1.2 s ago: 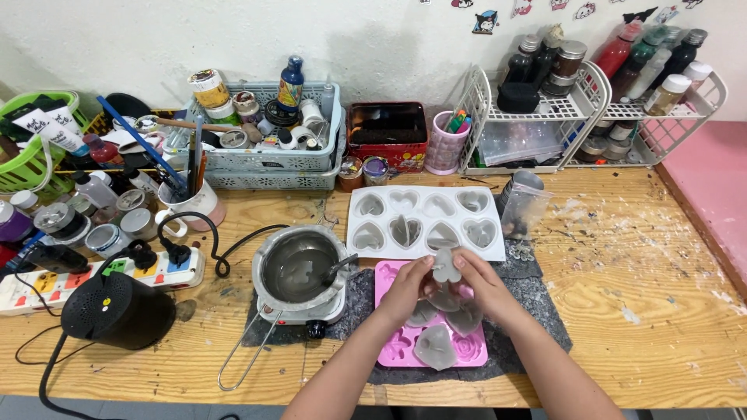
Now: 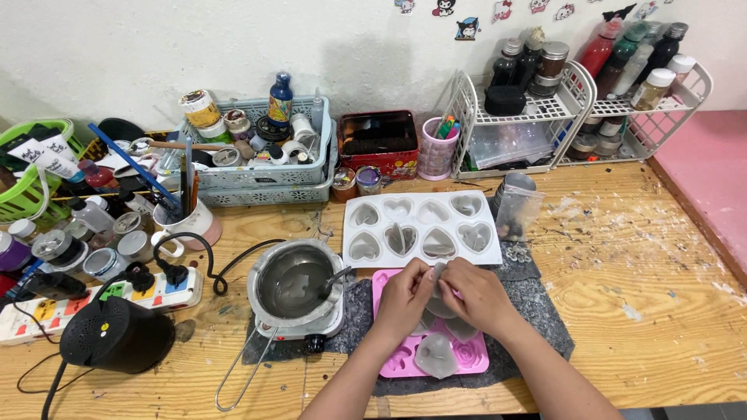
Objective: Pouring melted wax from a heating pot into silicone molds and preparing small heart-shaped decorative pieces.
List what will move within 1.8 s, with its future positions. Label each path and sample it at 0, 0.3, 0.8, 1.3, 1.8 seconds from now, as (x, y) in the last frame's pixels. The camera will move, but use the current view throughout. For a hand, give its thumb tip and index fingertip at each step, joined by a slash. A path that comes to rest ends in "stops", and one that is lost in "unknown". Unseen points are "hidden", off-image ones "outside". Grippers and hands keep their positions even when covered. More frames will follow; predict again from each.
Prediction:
gray wax heart piece: (439, 279) (440, 282) (447, 291) (444, 285) (443, 302)
left hand: (432, 274)/(427, 279) (430, 273)/(428, 280) (444, 288)/(428, 291) (442, 287)/(430, 288) (438, 290)/(432, 289)
right hand: (443, 284)/(448, 281) (452, 267)/(450, 268) (445, 269)/(438, 290) (444, 260)/(442, 284) (444, 281)/(441, 299)

